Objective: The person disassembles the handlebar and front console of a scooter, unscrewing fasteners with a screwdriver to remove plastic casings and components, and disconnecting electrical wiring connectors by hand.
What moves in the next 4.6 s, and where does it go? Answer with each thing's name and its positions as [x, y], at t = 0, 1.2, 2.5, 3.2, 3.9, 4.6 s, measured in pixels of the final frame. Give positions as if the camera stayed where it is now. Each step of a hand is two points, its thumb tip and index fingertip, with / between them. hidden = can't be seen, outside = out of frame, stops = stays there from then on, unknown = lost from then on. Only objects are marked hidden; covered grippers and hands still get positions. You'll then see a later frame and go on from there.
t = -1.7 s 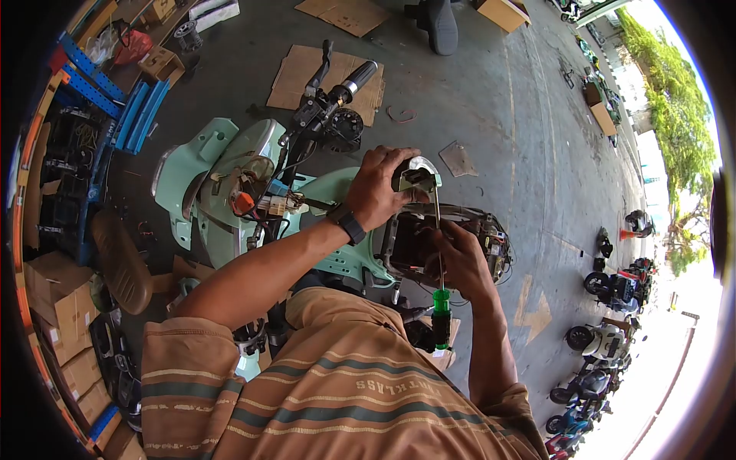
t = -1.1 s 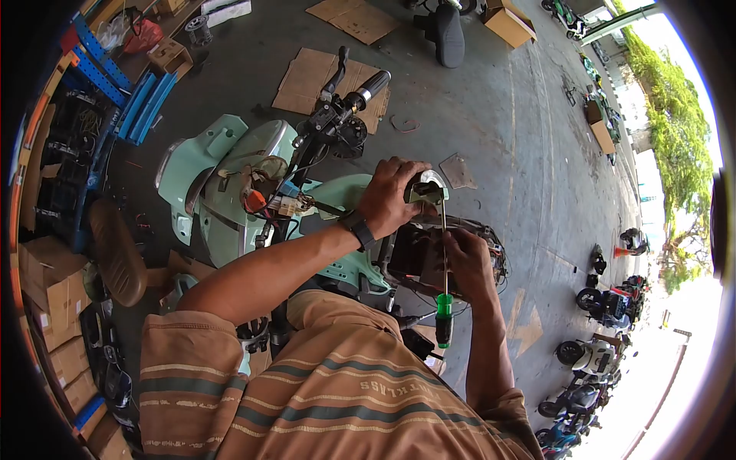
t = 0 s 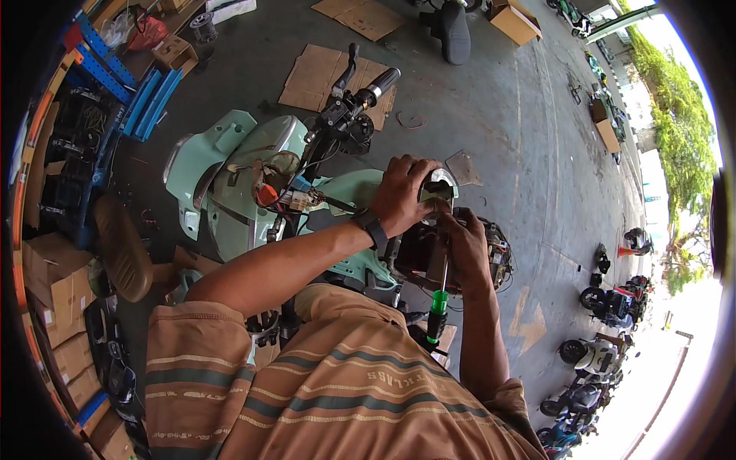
green-handled screwdriver: [439, 294] [432, 293] [498, 221] [483, 216] [469, 212] [497, 244]
mint handlebar casing with speedometer: [435, 191] [430, 168] [427, 208] [415, 223] [390, 236] [399, 230]
black switch with cable and blue connector: hidden hidden [453, 191] [443, 196] [434, 201] [444, 208]
left hand: [447, 208]/[437, 163] [446, 184]/[426, 144] [413, 194]/[420, 162] [411, 201]/[416, 177] [419, 205]/[416, 161] [414, 219]/[409, 177]
right hand: [448, 209]/[442, 217] [451, 215]/[449, 222] [444, 202]/[442, 185] [432, 211]/[433, 193] [434, 198]/[431, 181] [439, 205]/[445, 183]

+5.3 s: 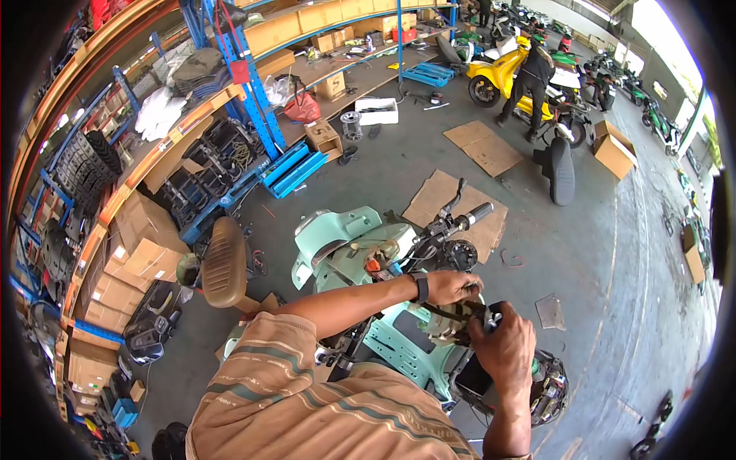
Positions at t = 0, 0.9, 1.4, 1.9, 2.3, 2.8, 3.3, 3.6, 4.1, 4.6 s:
green-handled screwdriver: hidden [439, 398] [438, 393] hidden hidden hidden hidden [490, 335] hidden hidden
mint handlebar casing with speedometer: [453, 320] [470, 280] [469, 278] [466, 298] [455, 294] [449, 282] [445, 283] [421, 305] stops
black switch with cable and blue connector: [485, 319] [423, 355] [418, 341] [414, 326] [425, 332] [439, 339] [453, 346] [468, 336] [446, 344] [404, 267]
left hand: [474, 296]/[481, 288] [469, 234]/[466, 241] [459, 233]/[457, 243] [489, 243]/[481, 249] [487, 244]/[468, 246] [421, 298]/[395, 294] [431, 300]/[425, 302] [447, 284]/[438, 284] [443, 298]/[431, 289] [401, 267]/[400, 255]
right hand: [477, 321]/[496, 317] [427, 363]/[438, 356] [443, 360]/[441, 360] [468, 342]/[494, 325] [461, 319]/[473, 313] [465, 302]/[475, 295] [457, 298]/[468, 289] [472, 291]/[482, 283] [406, 251]/[414, 245] [400, 261]/[414, 258]

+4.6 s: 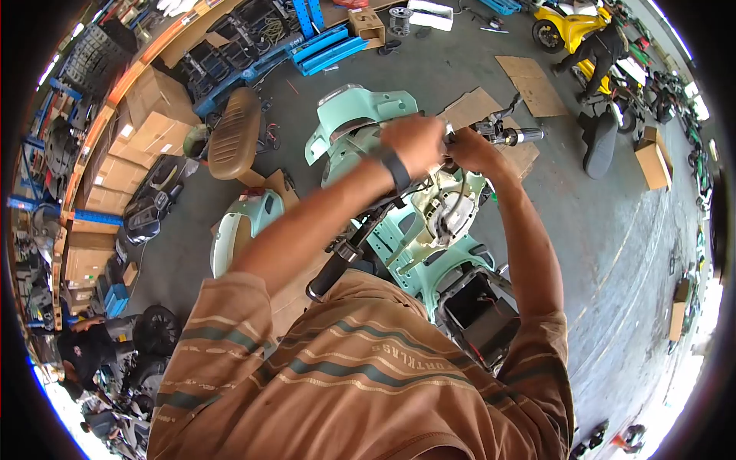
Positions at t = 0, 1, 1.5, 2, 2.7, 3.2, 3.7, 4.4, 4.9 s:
green-handled screwdriver: hidden [487, 193] hidden hidden [485, 235] [498, 255] [529, 255] [456, 284] hidden
black switch with cable and blue connector: [444, 155] [444, 155] [448, 159] [474, 173] [503, 183] [476, 202] [478, 224] [462, 242] hidden
left hand: [441, 154]/[442, 142] [428, 153]/[439, 147] [433, 160]/[436, 158] [435, 151]/[434, 149] [436, 148]/[437, 143] [437, 146]/[438, 142] [436, 145]/[437, 141] [431, 145]/[434, 134] [415, 155]/[423, 148]
right hand: [437, 150]/[452, 153] [441, 155]/[450, 169] [446, 163]/[459, 178] [474, 174]/[481, 183] [492, 180]/[495, 172] [469, 208]/[476, 201] [474, 233]/[478, 235] [459, 236]/[460, 241] [435, 185]/[437, 197]

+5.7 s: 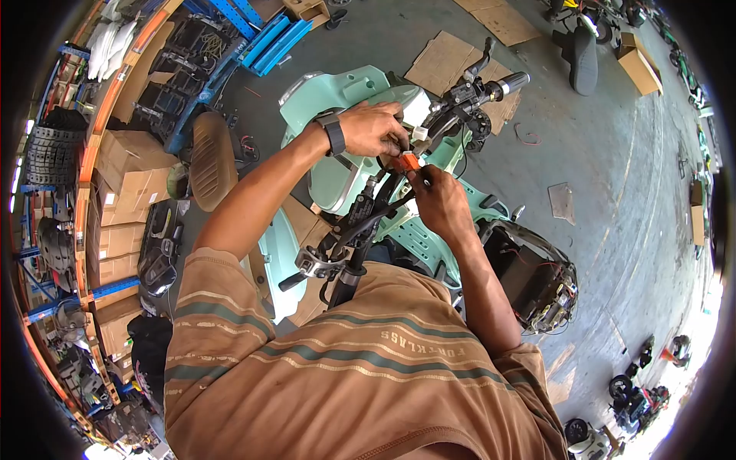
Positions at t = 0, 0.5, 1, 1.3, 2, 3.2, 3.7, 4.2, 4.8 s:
black switch with cable and red connectors: [377, 215] [374, 214] [372, 214] [383, 209] [376, 215] [362, 224] [365, 223] [362, 223] [391, 268]
left hand: [393, 157]/[401, 147] [393, 162]/[402, 154] [385, 163]/[395, 148] [394, 216]/[388, 199] [391, 187]/[392, 177] [386, 161]/[394, 148] [386, 156]/[395, 143] [386, 154]/[393, 144] [336, 260]/[350, 228]
right hand: [412, 174]/[421, 183] [416, 191]/[423, 194] [420, 209]/[425, 199] [421, 201]/[421, 183] [430, 197]/[427, 193] [402, 174]/[410, 164] [395, 162]/[405, 154] [405, 170]/[414, 162] [441, 289]/[445, 279]

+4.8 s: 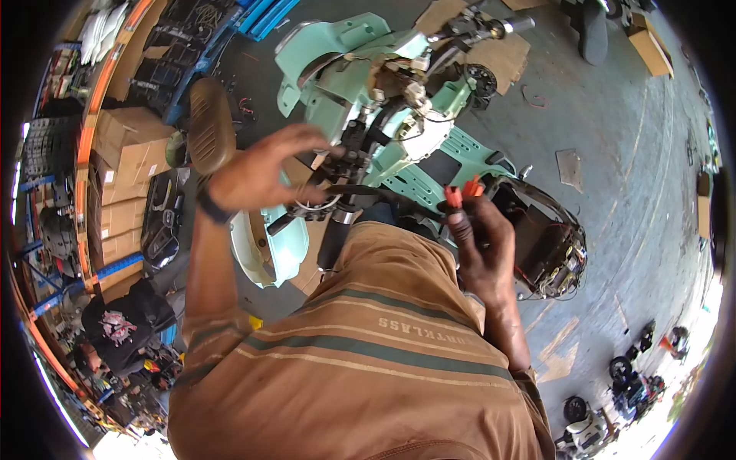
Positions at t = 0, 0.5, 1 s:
green-handled screwdriver: hidden [514, 277] [480, 235]
black switch with cable and red connectors: [385, 195] [471, 306] [444, 171]
left hand: [323, 188]/[338, 151] [404, 317]/[413, 301] [439, 190]/[432, 183]
right hand: [444, 217]/[448, 208] [547, 295]/[527, 269] [515, 230]/[503, 224]

